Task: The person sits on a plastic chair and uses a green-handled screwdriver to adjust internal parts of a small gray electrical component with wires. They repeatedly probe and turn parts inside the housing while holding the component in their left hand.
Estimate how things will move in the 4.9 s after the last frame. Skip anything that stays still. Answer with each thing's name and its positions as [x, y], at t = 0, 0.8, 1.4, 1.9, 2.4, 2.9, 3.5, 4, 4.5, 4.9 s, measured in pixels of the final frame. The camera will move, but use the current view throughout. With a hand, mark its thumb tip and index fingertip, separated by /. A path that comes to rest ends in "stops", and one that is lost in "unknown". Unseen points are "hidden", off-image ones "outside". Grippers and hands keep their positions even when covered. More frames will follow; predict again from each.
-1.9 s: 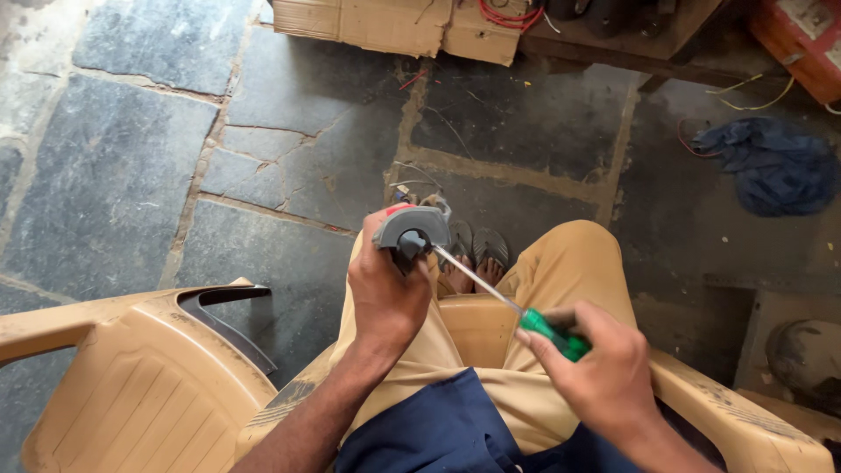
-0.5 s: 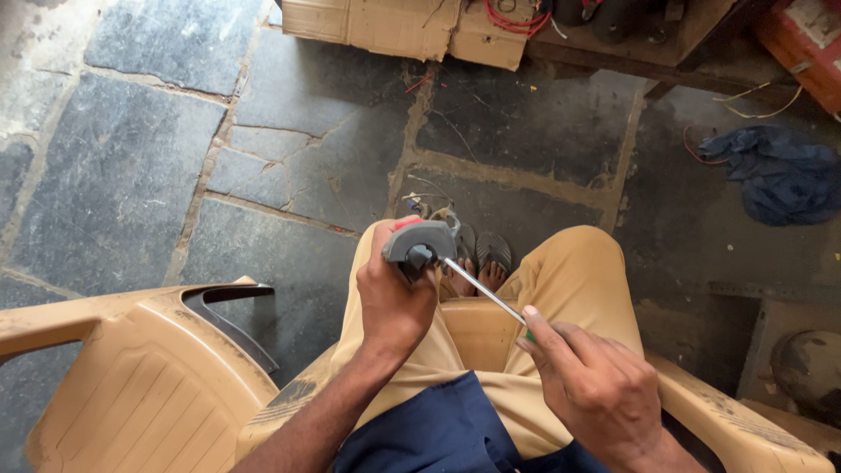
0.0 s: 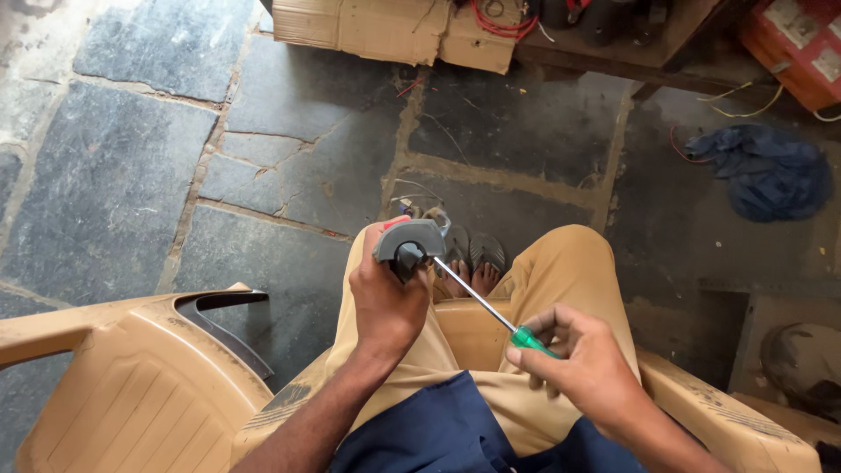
right hand: [514, 354]/[521, 336] [521, 344]/[535, 314] [517, 351]/[520, 336] [518, 341]/[508, 316] [517, 347]/[518, 312] [509, 348]/[514, 333] [541, 309]/[527, 320] [517, 339]/[537, 309] [510, 346]/[521, 335] [515, 335]/[528, 333]

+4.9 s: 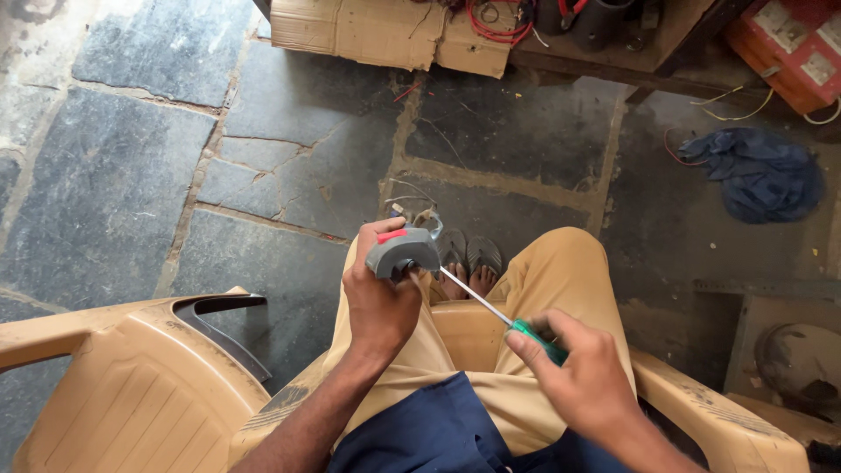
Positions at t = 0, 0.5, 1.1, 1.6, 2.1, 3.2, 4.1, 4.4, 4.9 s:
gray switch housing with red button and wires: [403, 254] [398, 233] [403, 259] [415, 268] [363, 224] [383, 232] [401, 247] [406, 258] [410, 242]
green-handled screwdriver: [513, 325] [547, 315] [641, 278] [619, 292] [522, 337] [517, 323] [502, 321] [509, 329] [509, 328]
left hand: [408, 265]/[402, 225] [436, 267]/[435, 224] [423, 300]/[443, 250] [438, 308]/[450, 256] [431, 262]/[382, 198] [454, 271]/[429, 224] [436, 258]/[418, 252] [432, 260]/[417, 233] [437, 256]/[425, 237]
right hand: [512, 335]/[524, 333] [558, 341]/[547, 320] [675, 310]/[637, 305] [684, 323]/[626, 307] [551, 370]/[533, 322] [540, 373]/[516, 318] [513, 322]/[509, 308] [515, 342]/[520, 323] [515, 346]/[512, 334]

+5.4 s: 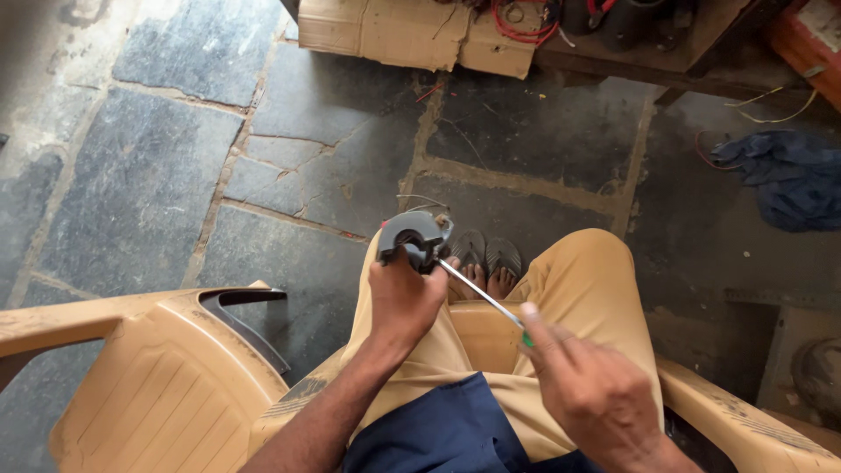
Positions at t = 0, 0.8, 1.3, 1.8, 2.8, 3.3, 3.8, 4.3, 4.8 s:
gray switch housing with red button and wires: [411, 242] [414, 246] [416, 248] [406, 247] [413, 243] [375, 228] [389, 229] [385, 231] [396, 245]
green-handled screwdriver: [522, 326] [522, 341] [515, 338] [520, 346] [524, 336] [540, 324] [532, 336] [526, 332] [517, 346]
left hand: [449, 260]/[431, 244] [450, 270]/[430, 258] [439, 270]/[429, 252] [449, 270]/[426, 255] [459, 272]/[436, 247] [453, 264]/[424, 225] [456, 270]/[430, 228] [455, 270]/[431, 229] [450, 268]/[425, 234]
right hand: [540, 353]/[530, 310] [525, 356]/[525, 334] [532, 373]/[500, 324] [516, 367]/[510, 336] [531, 327]/[500, 305] [567, 371]/[553, 320] [558, 380]/[535, 330] [553, 374]/[528, 328] [535, 379]/[512, 332]

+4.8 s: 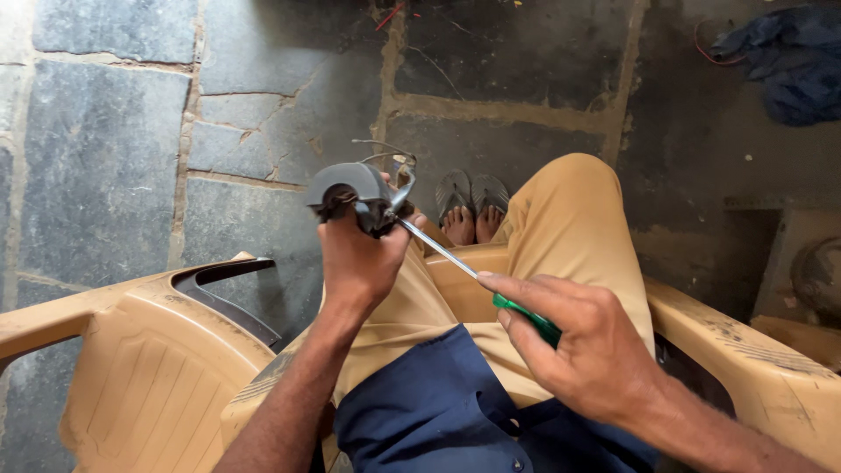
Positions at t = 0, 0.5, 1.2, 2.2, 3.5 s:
gray switch housing with red button and wires: [355, 197] [353, 204] [356, 209] [370, 214] [374, 209]
right hand: [511, 321]/[484, 275] [505, 310]/[478, 281] [508, 313]/[487, 275] [491, 319]/[478, 268] [502, 315]/[483, 277]

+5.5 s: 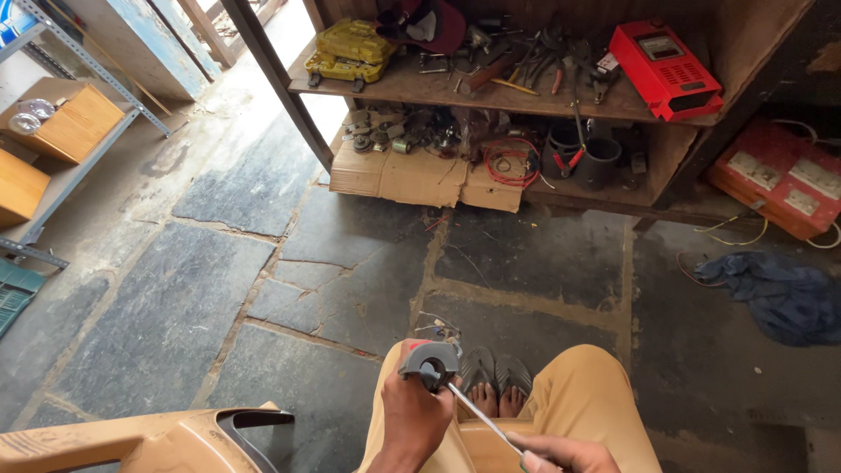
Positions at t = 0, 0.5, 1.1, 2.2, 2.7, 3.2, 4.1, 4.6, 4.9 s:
gray switch housing with red button and wires: [430, 361] [428, 373] [431, 375] [434, 379] [422, 375] [442, 385] [442, 392] [489, 436] [490, 430]
green-handled screwdriver: [520, 453] [525, 460] [526, 459] [522, 469] outside outside [625, 431] [598, 426] [561, 468]
left hand: [451, 376]/[436, 355] [451, 382]/[437, 358] [453, 387]/[438, 361] [455, 389]/[444, 363] [465, 400]/[443, 380] [490, 447]/[486, 389] [461, 430]/[476, 386] outside/[509, 457] outside/[492, 453]
right hand: [529, 462]/[518, 443] outside/[534, 456] outside/[516, 446] outside/[520, 453] [547, 453]/outside outside [629, 445]/[628, 466] [572, 435]/[545, 411] [529, 468]/[518, 447]

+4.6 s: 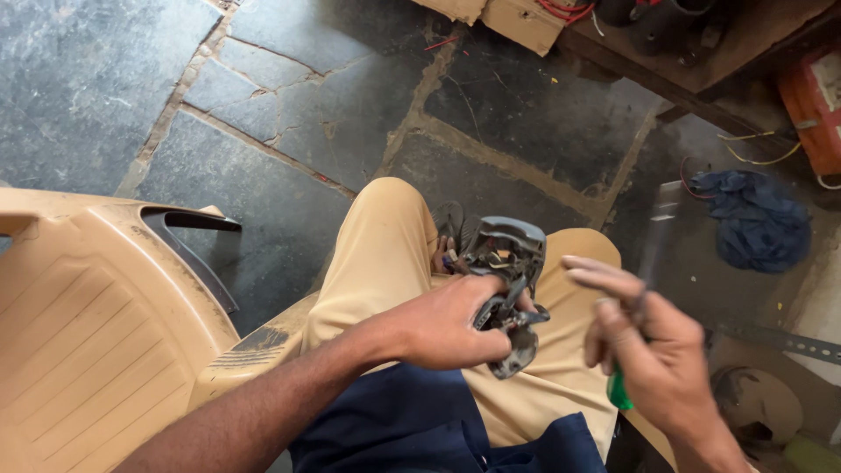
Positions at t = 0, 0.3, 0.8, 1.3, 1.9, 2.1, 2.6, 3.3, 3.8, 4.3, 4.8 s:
gray switch housing with red button and wires: [507, 289] [505, 282] [496, 264] [491, 259] [519, 294] [518, 289] [523, 279] [521, 267] [523, 284] [554, 311] [551, 316]
green-handled screwdriver: [641, 302] [578, 332] [584, 343] [562, 363] [626, 354] [615, 345] [604, 329] [591, 354] [577, 327] [623, 302] [616, 308]
left hand: [500, 343]/[519, 311] [504, 328]/[496, 304] [508, 310]/[526, 295] [495, 297]/[522, 254] [529, 304]/[556, 308] [527, 323]/[558, 298] [532, 340]/[538, 292] [512, 275]/[520, 265] [530, 312]/[531, 292] [531, 340]/[533, 290] [518, 318]/[510, 280]
right hand: [606, 305]/[578, 276] [544, 327]/[532, 304] [537, 336]/[552, 315] [530, 348]/[549, 326] [588, 320]/[598, 297] [579, 320]/[587, 299] [578, 313]/[586, 296] [564, 337]/[573, 316] [551, 321]/[549, 308] [566, 312]/[582, 278] [582, 333]/[581, 287]

